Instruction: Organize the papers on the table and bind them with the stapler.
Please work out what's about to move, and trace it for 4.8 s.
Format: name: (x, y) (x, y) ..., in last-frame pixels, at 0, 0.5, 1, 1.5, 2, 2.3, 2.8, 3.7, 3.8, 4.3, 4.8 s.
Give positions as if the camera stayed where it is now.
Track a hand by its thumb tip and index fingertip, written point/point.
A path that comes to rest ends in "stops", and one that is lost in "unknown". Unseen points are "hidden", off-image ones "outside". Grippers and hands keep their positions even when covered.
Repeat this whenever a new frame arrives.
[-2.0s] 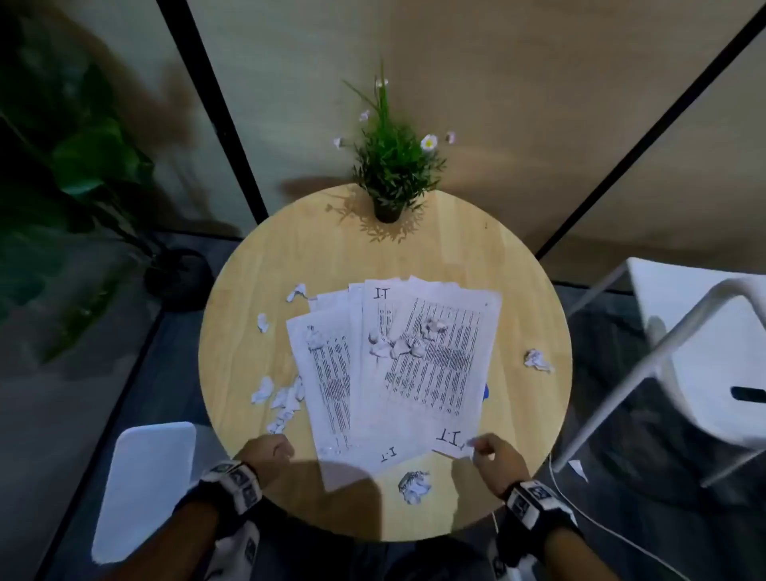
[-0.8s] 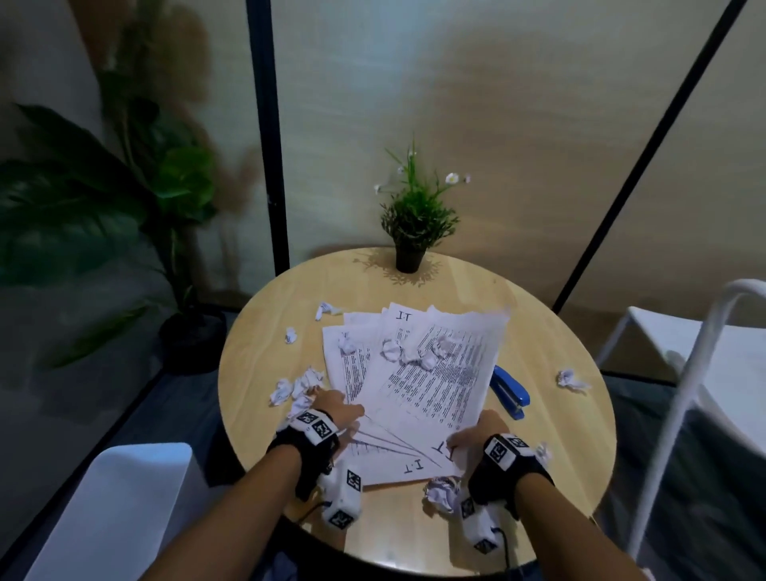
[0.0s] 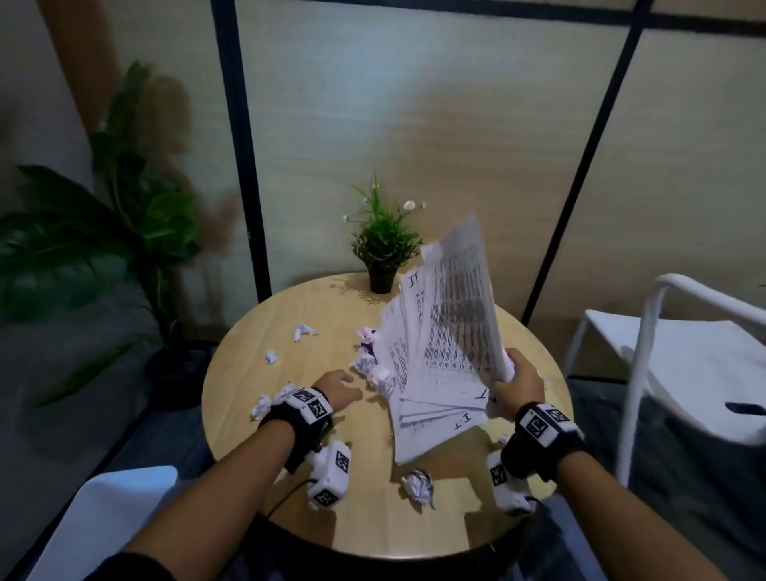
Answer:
stack of printed papers: (440, 341) (440, 322) (423, 312) (435, 284) (425, 312) (426, 302) (420, 308) (413, 323) (414, 315) (413, 311) (416, 303)
small crumpled printed paper ball: (382, 379) (408, 452) stops
left hand: (361, 394)/(350, 382) (371, 355)/(370, 369) (381, 325)/(364, 327) (378, 307)/(367, 290) (399, 314)/(379, 295) (392, 288)/(380, 272) (377, 278)/(359, 260) (360, 305)/(361, 286) (361, 295)/(361, 277) (362, 303)/(360, 284) (366, 286)/(362, 275)
right hand: (491, 376)/(493, 360) (491, 378)/(489, 360) (466, 367)/(473, 351) (451, 347)/(463, 340) (443, 326)/(453, 307) (450, 312)/(462, 291) (460, 297)/(473, 283) (461, 312)/(463, 296) (462, 303)/(464, 289) (457, 313)/(461, 298) (466, 295)/(473, 285)

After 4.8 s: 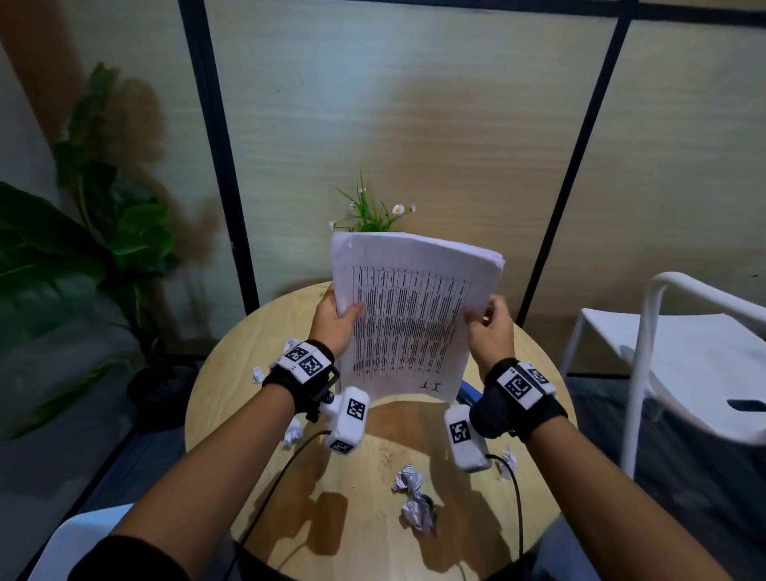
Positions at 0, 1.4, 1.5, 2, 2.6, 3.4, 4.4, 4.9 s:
stack of printed papers: (410, 317) (417, 297) (415, 296) (402, 340) (403, 315) (405, 284) (402, 305) (402, 301)
left hand: (357, 303)/(352, 290) (369, 297)/(357, 283) (376, 294)/(363, 279) (354, 308)/(340, 294) (342, 275)/(330, 259) (329, 240)/(323, 221) (374, 281)/(373, 288) (348, 270)/(339, 255)
right hand: (463, 308)/(470, 297) (453, 314)/(464, 298) (452, 300)/(461, 286) (446, 328)/(451, 309) (455, 289)/(458, 281) (453, 349)/(492, 346) (454, 286)/(470, 270) (445, 284)/(455, 272)

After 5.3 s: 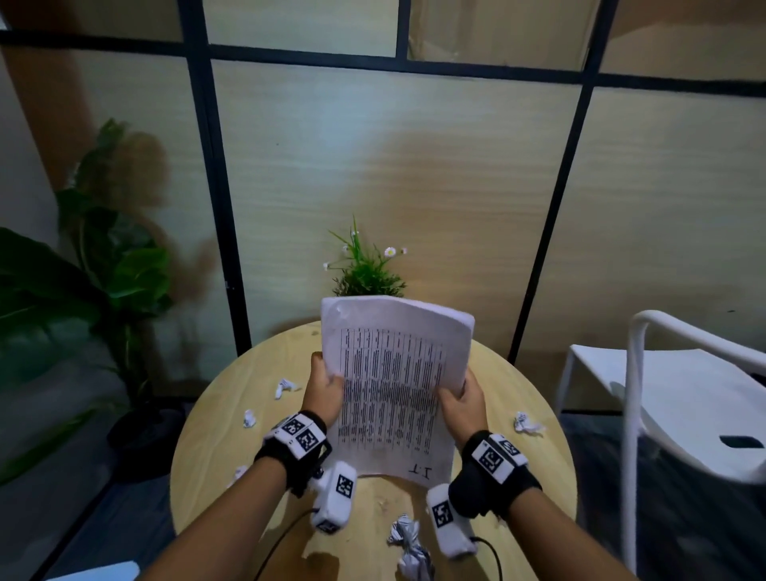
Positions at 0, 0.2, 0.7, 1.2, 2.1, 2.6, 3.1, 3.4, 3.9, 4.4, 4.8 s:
stack of printed papers: (394, 388) (392, 388) (398, 396) (389, 389) (386, 390) (382, 387) (380, 398) stops
blue stapler: (459, 437) (459, 437) (459, 437) (459, 437) (459, 437) (449, 419) (479, 327) (457, 286) (308, 316) (302, 309) (310, 306)
left hand: (338, 371)/(337, 359) (341, 366)/(332, 357) (337, 311)/(338, 315) (338, 336)/(329, 324) (341, 324)/(337, 322) (340, 333)/(337, 325) (332, 335)/(333, 327) (333, 335)/(335, 330) (328, 342)/(336, 335) (334, 356)/(335, 332) (329, 355)/(332, 326)
right hand: (439, 389)/(440, 369) (438, 386)/(446, 373) (439, 361)/(449, 348) (426, 366)/(437, 349) (458, 411)/(463, 394) (458, 441)/(467, 429) (478, 321)/(486, 324) (451, 276)/(471, 269) (311, 323)/(330, 307) stops

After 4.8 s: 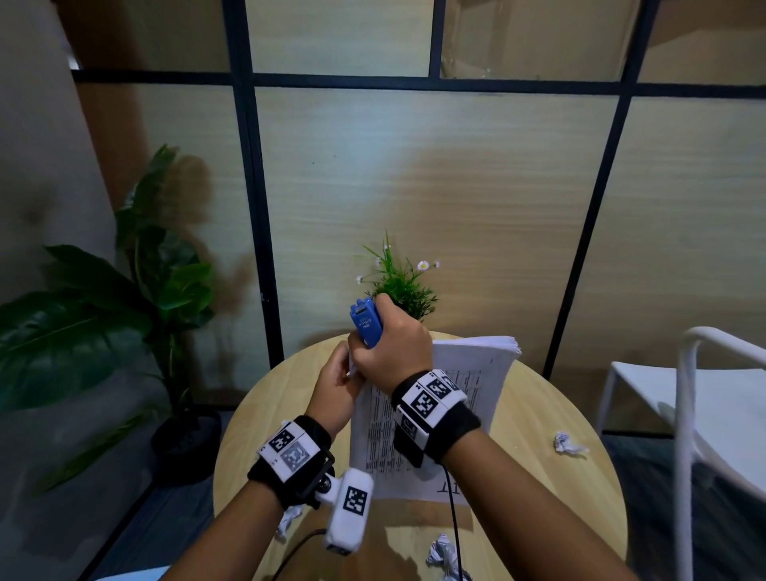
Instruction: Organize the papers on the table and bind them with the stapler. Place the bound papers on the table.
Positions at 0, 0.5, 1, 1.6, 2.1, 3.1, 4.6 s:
stack of printed papers: (425, 417) (425, 416) (425, 414) (412, 389) (420, 373) (503, 353) (452, 368)
blue stapler: (366, 322) (371, 325) (568, 323) (487, 503) (493, 518) stops
left hand: (371, 368)/(375, 341) (381, 374)/(386, 354) (397, 353)/(393, 347) (382, 327)/(382, 320) (381, 290)/(381, 284) (469, 384)/(465, 384) (354, 427)/(360, 428)
right hand: (356, 333)/(369, 324) (359, 335)/(374, 327) (566, 297)/(562, 301) (469, 503)/(492, 499) (458, 392)/(465, 378) (527, 412)/(522, 407) (506, 407)/(504, 407)

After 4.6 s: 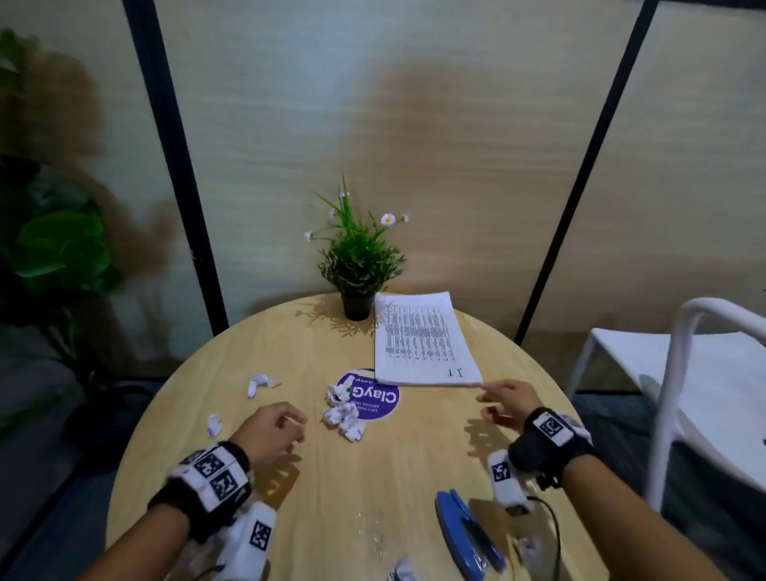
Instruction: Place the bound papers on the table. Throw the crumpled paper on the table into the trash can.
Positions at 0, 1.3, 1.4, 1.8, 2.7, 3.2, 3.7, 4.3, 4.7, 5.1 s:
oblong crumpled paper wad: (557, 440) (557, 440) (557, 440) (557, 440) (481, 436) (433, 434) (23, 570) outside outside hidden
left hand: (295, 428)/(303, 429) (369, 548)/(366, 554) (338, 533)/(341, 536) (261, 503)/(248, 484) (252, 506)/(255, 481) (187, 508)/(186, 497) outside outside outside outside
right hand: (483, 392)/(479, 392) outside outside (463, 518)/(462, 521) (528, 452)/(533, 441) (432, 444)/(426, 435) (41, 557)/(31, 544) outside outside outside

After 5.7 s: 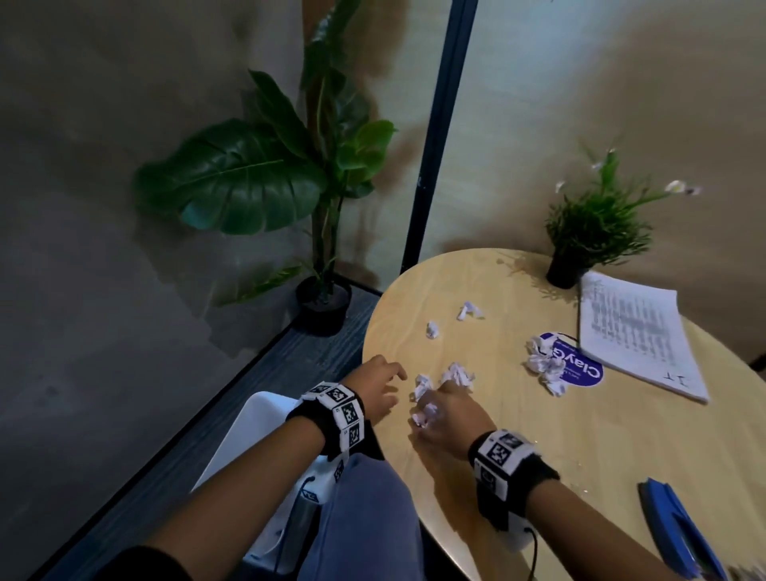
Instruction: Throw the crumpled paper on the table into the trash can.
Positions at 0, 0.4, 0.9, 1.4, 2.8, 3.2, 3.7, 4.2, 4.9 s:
crumpled white paper wad: (457, 376) (451, 378) (450, 377) hidden (384, 367) (287, 420) hidden hidden hidden
crumpled white paper piece: (421, 387) (421, 387) (420, 384) hidden hidden hidden (258, 474) hidden hidden
tiny crumpled paper scrap: (432, 329) (432, 329) (432, 329) (432, 331) (305, 387) (242, 439) hidden hidden hidden
left hand: (396, 397)/(403, 377) (411, 398)/(427, 360) (420, 386)/(421, 378) (439, 344)/(436, 337) (323, 389)/(308, 394) (256, 443)/(244, 445) (251, 455)/(246, 444) (250, 414)/(255, 421) (462, 331)/(461, 325)
right hand: (418, 422)/(418, 408) (461, 393)/(457, 397) (438, 397)/(445, 362) (516, 379)/(532, 386) (370, 386)/(383, 375) (290, 445)/(278, 415) (255, 420)/(259, 409) (298, 383)/(299, 387) (535, 384)/(531, 371)

